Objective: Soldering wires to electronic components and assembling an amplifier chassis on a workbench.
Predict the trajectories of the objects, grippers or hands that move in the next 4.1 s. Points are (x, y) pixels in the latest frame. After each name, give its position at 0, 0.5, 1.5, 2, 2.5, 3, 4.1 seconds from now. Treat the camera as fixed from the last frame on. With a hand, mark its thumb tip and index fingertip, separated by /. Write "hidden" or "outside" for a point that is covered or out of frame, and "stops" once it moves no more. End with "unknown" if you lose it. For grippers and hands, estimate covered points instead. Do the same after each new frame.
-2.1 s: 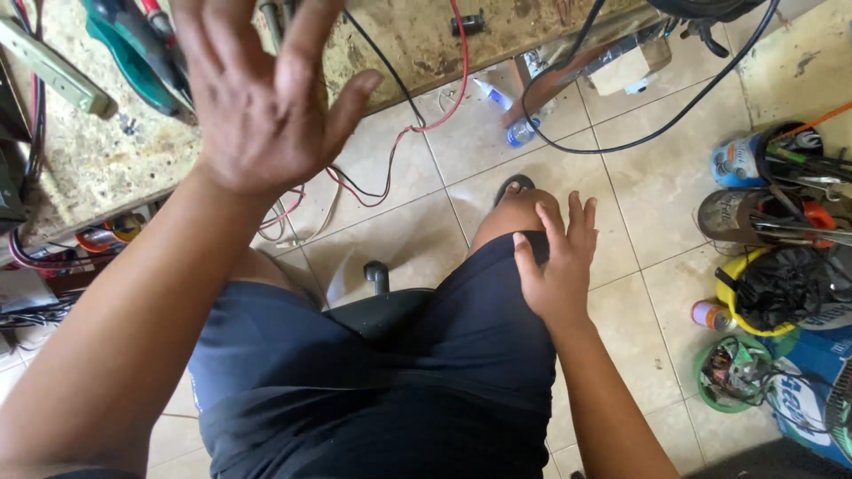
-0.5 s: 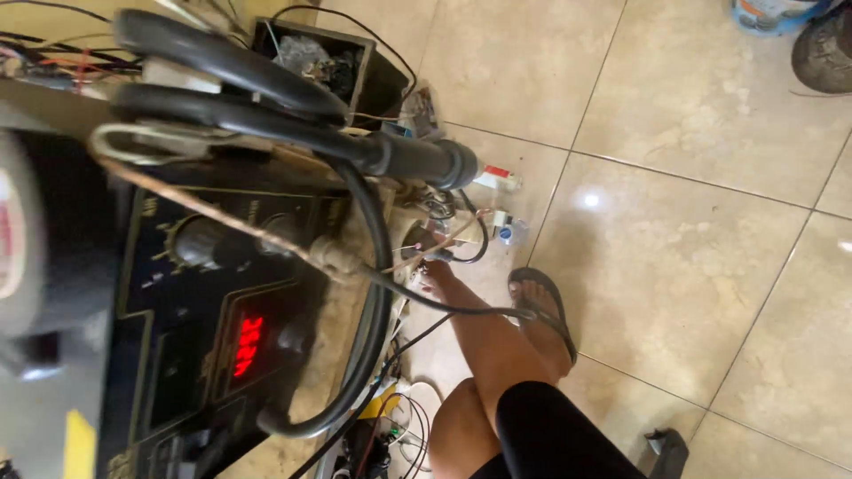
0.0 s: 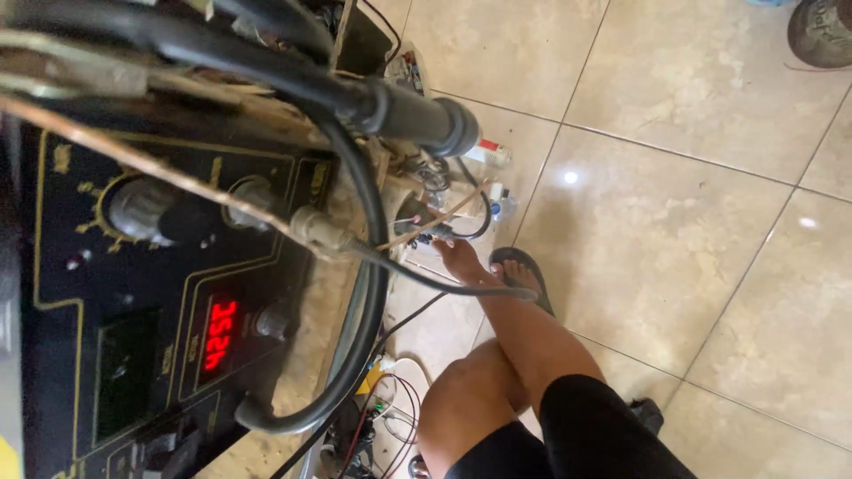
clear plastic compartment box of small parts: (426, 237) (466, 286) outside outside outside outside outside
right hand: (429, 238)/(435, 237) (490, 295)/(492, 291) outside outside outside outside outside

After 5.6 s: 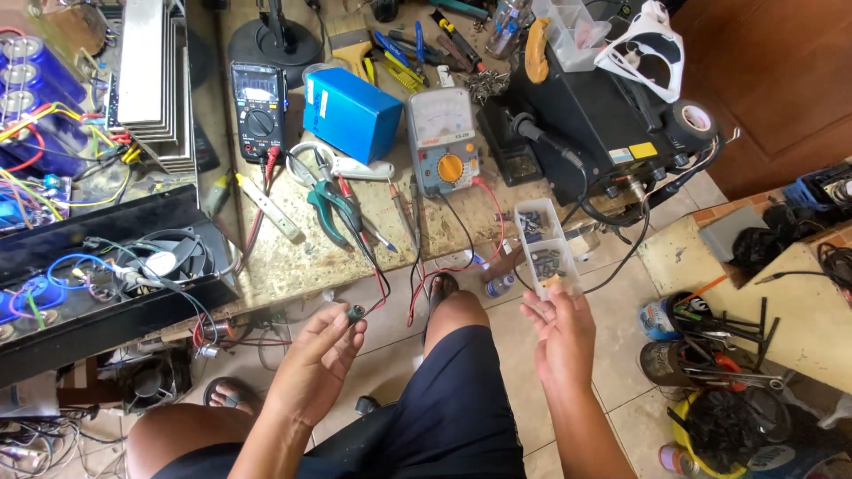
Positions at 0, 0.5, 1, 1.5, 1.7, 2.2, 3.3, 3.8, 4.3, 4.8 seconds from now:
clear plastic compartment box of small parts: (546, 249) (524, 228) (600, 251) (631, 125) stops
small dark green capacitor: (355, 314) (355, 317) (337, 315) (315, 287) (306, 269) (309, 260) stops
small black capacitor: (505, 216) (505, 216) (505, 216) (505, 216) (505, 216) (484, 214) (442, 250) (402, 276) (373, 284) (362, 297)
left hand: (344, 319)/(343, 313) (349, 326)/(338, 323) (332, 321)/(333, 309) (325, 297)/(308, 283) (317, 278)/(293, 258) (318, 265)/(300, 249) (379, 299)/(365, 277) (407, 291)/(405, 279) (391, 302)/(384, 283) (385, 313)/(373, 290)
right hand: (556, 288)/(554, 287) (542, 267)/(535, 268) (628, 305)/(613, 290) (672, 165)/(649, 176) (618, 224)/(628, 218) (481, 231)/(485, 209) (447, 269)/(447, 250) (419, 294)/(420, 271) (397, 291)/(395, 274) (389, 297)/(388, 283)

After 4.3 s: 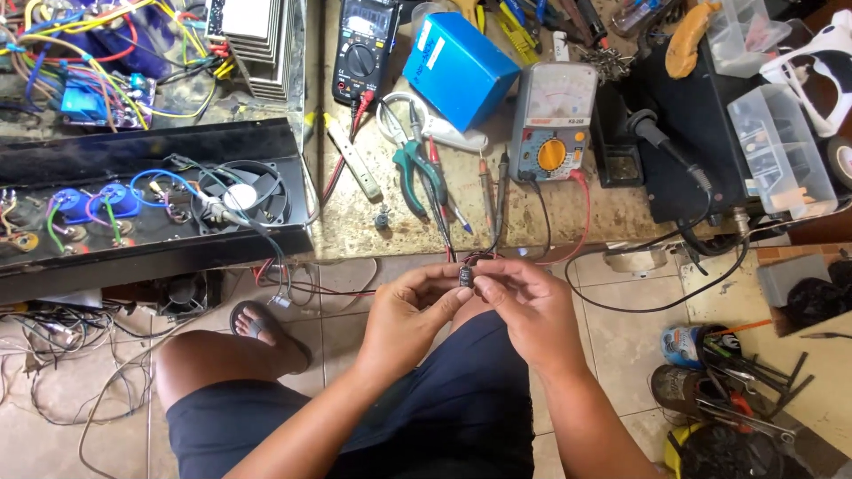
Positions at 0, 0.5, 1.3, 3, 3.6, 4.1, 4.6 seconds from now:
small black capacitor: (466, 275) (455, 285) (450, 320) hidden hidden hidden hidden
soldering iron with dark grey handle: (672, 150) (672, 150) (672, 150) (672, 150) (672, 150) (672, 150) (694, 208)
left hand: (469, 293)/(462, 269) (462, 302)/(451, 275) (432, 321)/(434, 303) (430, 377)/(403, 367) (459, 322)/(450, 319) (393, 234)/(377, 217) (402, 218)/(385, 211)
right hand: (479, 282)/(479, 264) (468, 287)/(469, 271) (473, 315)/(464, 309) (768, 155)/(768, 152) (531, 254)/(534, 237) (635, 172)/(646, 173) (705, 224)/(714, 214)

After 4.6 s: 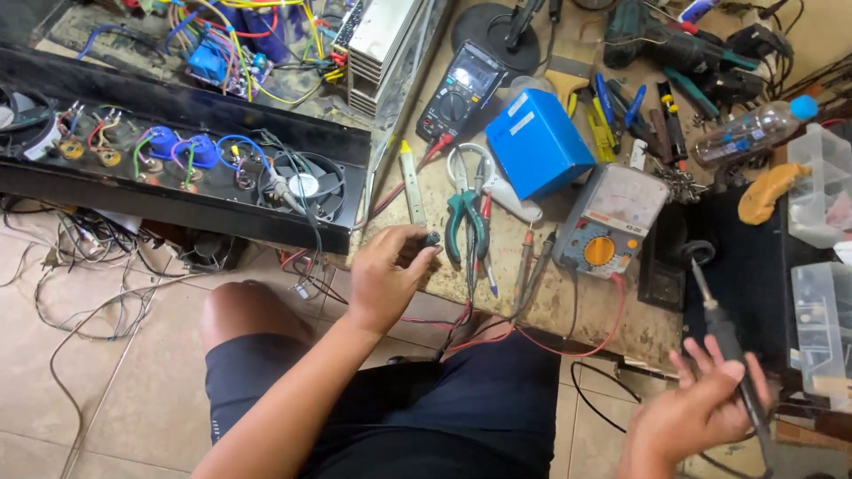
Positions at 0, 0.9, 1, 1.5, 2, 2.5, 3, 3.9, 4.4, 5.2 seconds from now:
soldering iron with dark grey handle: (729, 346) (496, 328) (496, 328) (498, 323) (496, 323) (486, 324) stops
right hand: (736, 367)/(748, 361) (488, 338)/(498, 319) (489, 338)/(498, 319) (496, 334)/(506, 314) (493, 338)/(505, 318) (481, 341)/(483, 325) (475, 339)/(472, 326) (473, 346)/(471, 329) (477, 346)/(483, 326) (477, 341)/(486, 324)

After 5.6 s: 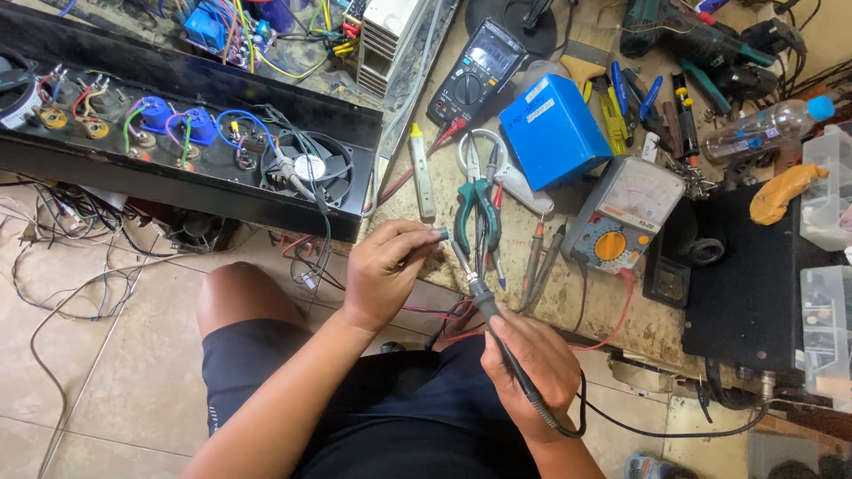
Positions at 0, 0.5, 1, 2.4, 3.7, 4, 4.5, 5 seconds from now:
soldering iron with dark grey handle: (497, 322) (490, 322) (509, 322) stops
left hand: (436, 244)/(437, 235) (435, 244)/(439, 235) (427, 241)/(436, 236) (432, 246)/(435, 246) (429, 249)/(435, 257) (421, 246)/(434, 240) stops
right hand: (486, 339)/(494, 319) (486, 336)/(479, 324) (502, 337)/(510, 320) (506, 337)/(516, 321) (506, 329)/(519, 315) (508, 340)/(517, 326) (499, 342)/(506, 325) (505, 340)/(513, 326)

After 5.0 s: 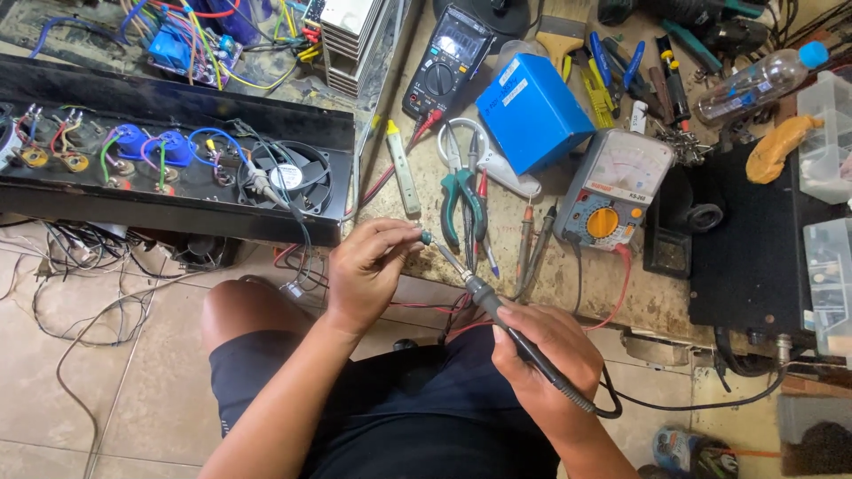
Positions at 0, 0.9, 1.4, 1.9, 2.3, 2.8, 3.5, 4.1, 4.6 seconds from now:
soldering iron with dark grey handle: (501, 315) (496, 315) (497, 313) (502, 307) (505, 307) (507, 307) (516, 308) (503, 310) (503, 309)
right hand: (497, 329)/(502, 314) (493, 334)/(495, 317) (492, 332)/(499, 313) (502, 324)/(509, 306) (505, 326)/(514, 308) (510, 324)/(517, 306) (514, 328)/(524, 310) (503, 331)/(511, 312) (503, 331)/(512, 313)

